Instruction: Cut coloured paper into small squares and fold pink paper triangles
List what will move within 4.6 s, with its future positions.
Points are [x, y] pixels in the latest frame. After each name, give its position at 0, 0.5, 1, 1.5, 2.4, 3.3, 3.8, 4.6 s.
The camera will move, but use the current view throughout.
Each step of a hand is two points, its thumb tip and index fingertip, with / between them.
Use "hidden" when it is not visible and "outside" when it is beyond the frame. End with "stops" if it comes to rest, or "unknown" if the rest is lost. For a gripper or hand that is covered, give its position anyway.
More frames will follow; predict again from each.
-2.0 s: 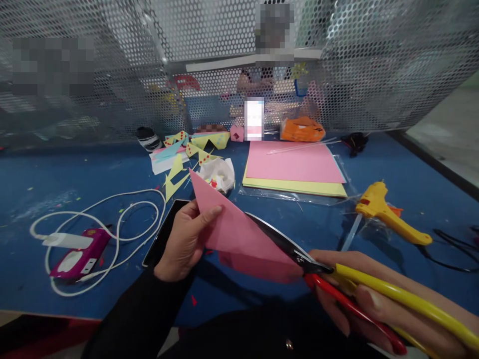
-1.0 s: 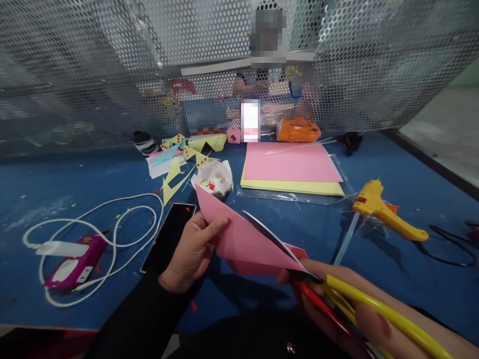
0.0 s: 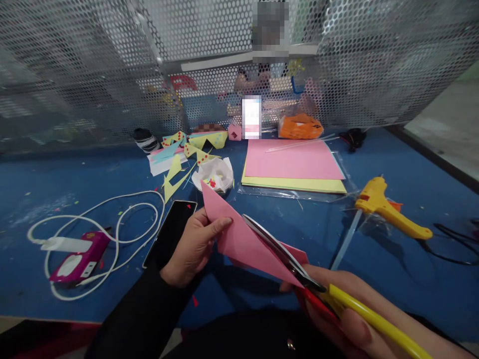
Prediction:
scissors with red and yellow handles: [320, 291] [322, 292] [313, 287] [312, 289] [307, 287] [302, 285] [300, 282] [296, 279]
folded pink paper triangle: [241, 240] [243, 241] [247, 248] [248, 250] [251, 253] [256, 260] stops
large pink paper offcut: [298, 256] [291, 243] [293, 258] [292, 260] [292, 261] [289, 259] stops
left hand: [235, 217]/[228, 214] [236, 219]/[229, 216] [240, 225]/[235, 220] [241, 226]/[234, 220] [243, 230]/[239, 222] [249, 238]/[245, 229] [250, 238]/[245, 230] [252, 242]/[250, 235]
right hand: [337, 323]/[290, 279] [350, 322]/[298, 279] [331, 314]/[281, 274] [315, 311]/[279, 269] [318, 314]/[282, 269] [305, 312]/[278, 267] [304, 310]/[277, 266] [305, 299]/[276, 261]

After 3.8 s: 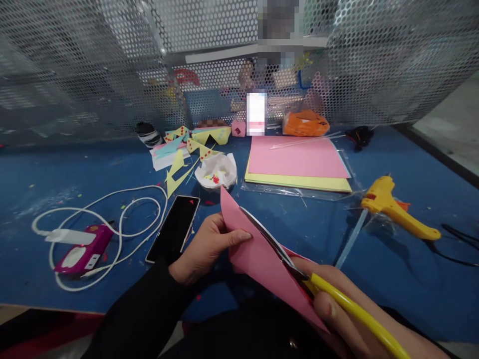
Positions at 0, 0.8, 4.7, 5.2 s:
scissors with red and yellow handles: [305, 279] [301, 276] hidden [292, 264]
folded pink paper triangle: [258, 255] [260, 259] [260, 280] [261, 281]
large pink paper offcut: [293, 255] [294, 255] [289, 242] [291, 244]
left hand: [254, 234]/[249, 227] [257, 238]/[254, 231] [265, 254]/[262, 246] [265, 255]/[262, 246]
right hand: [308, 307]/[281, 263] [310, 297]/[280, 258] unknown

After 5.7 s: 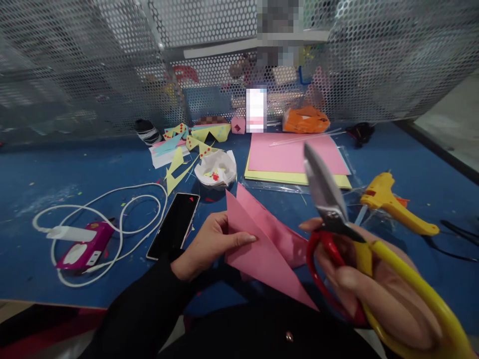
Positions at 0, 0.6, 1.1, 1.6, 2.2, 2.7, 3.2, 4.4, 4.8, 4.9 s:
scissors with red and yellow handles: [300, 234] [306, 218] [358, 204] [423, 199] [340, 215] [320, 223] [318, 221] [298, 153] [286, 165] [286, 168]
folded pink paper triangle: [258, 255] [249, 234] [238, 213] [241, 211] [235, 208] [240, 214] stops
large pink paper offcut: [275, 229] [276, 250] [305, 213] [347, 187] [287, 249] [264, 249] [260, 249] [278, 165] stops
left hand: [259, 238]/[254, 229] [250, 221]/[245, 215] [234, 209]/[231, 206] [234, 205]/[227, 192] [252, 196]/[255, 199] [245, 189]/[246, 193] [234, 185]/[242, 200] [234, 213]/[222, 203] stops

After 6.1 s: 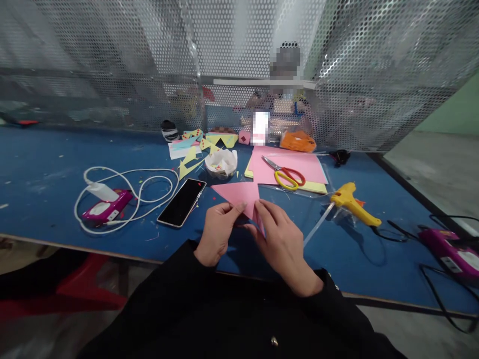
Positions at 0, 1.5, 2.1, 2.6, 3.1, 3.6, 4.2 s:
folded pink paper triangle: [241, 195] [248, 203] [242, 205] [260, 209] [261, 208] [253, 211] [249, 220]
left hand: [250, 201]/[245, 213] [236, 203]/[238, 207] [248, 211]/[247, 213] [239, 204]/[238, 214] [225, 218]/[237, 196] [250, 232]/[265, 229] [246, 226]/[264, 224]
right hand: [249, 221]/[250, 201] [257, 219]/[254, 204] [249, 227]/[248, 209] [276, 202]/[272, 213] [277, 201]/[279, 211] [279, 197]/[276, 210] [272, 231]/[261, 215]

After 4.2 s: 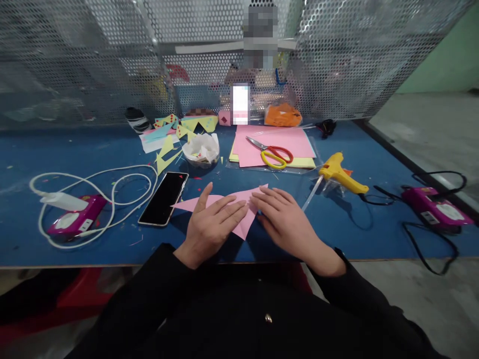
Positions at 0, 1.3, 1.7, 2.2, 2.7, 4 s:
folded pink paper triangle: [236, 208] [237, 221] [242, 229] [251, 230] [250, 216] [238, 195]
left hand: [233, 215]/[251, 211] [217, 217]/[217, 205] [228, 219]/[225, 206] [237, 202]/[242, 203] [238, 223]/[245, 192] [239, 203]/[232, 206]
right hand: [261, 215]/[248, 201] [264, 220]/[246, 221] [266, 226]/[254, 224] [288, 216]/[271, 208] [285, 212]/[270, 205] [248, 219]/[247, 211]

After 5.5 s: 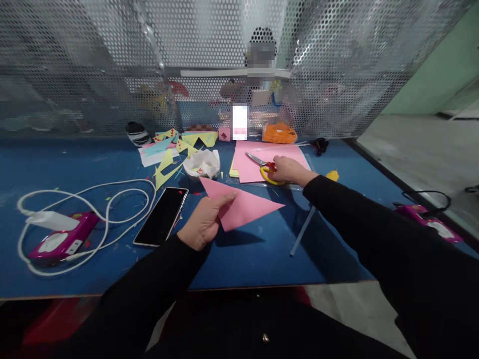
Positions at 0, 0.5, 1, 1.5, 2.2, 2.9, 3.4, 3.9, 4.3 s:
scissors with red and yellow handles: [267, 168] [274, 158] [284, 205] [299, 193] [298, 206] [301, 216] [286, 224] [282, 225] [271, 229]
folded pink paper triangle: [239, 205] [237, 207] [235, 206] [230, 210] [265, 216] [239, 219] [221, 207] [224, 218] [211, 210]
left hand: [240, 191]/[236, 190] [240, 197]/[236, 196] [240, 195]/[236, 195] [237, 202]/[242, 193] [237, 215]/[234, 189] [234, 206]/[230, 214] [233, 221]/[221, 223] [195, 223]/[217, 213] [252, 229]/[245, 229]
right hand: [267, 172]/[269, 165] [272, 164]/[274, 158] [280, 229]/[276, 198] [279, 201]/[276, 188] [274, 221]/[272, 198] [276, 228]/[275, 210] [261, 229]/[264, 208] [258, 228]/[261, 206] [253, 233]/[252, 213]

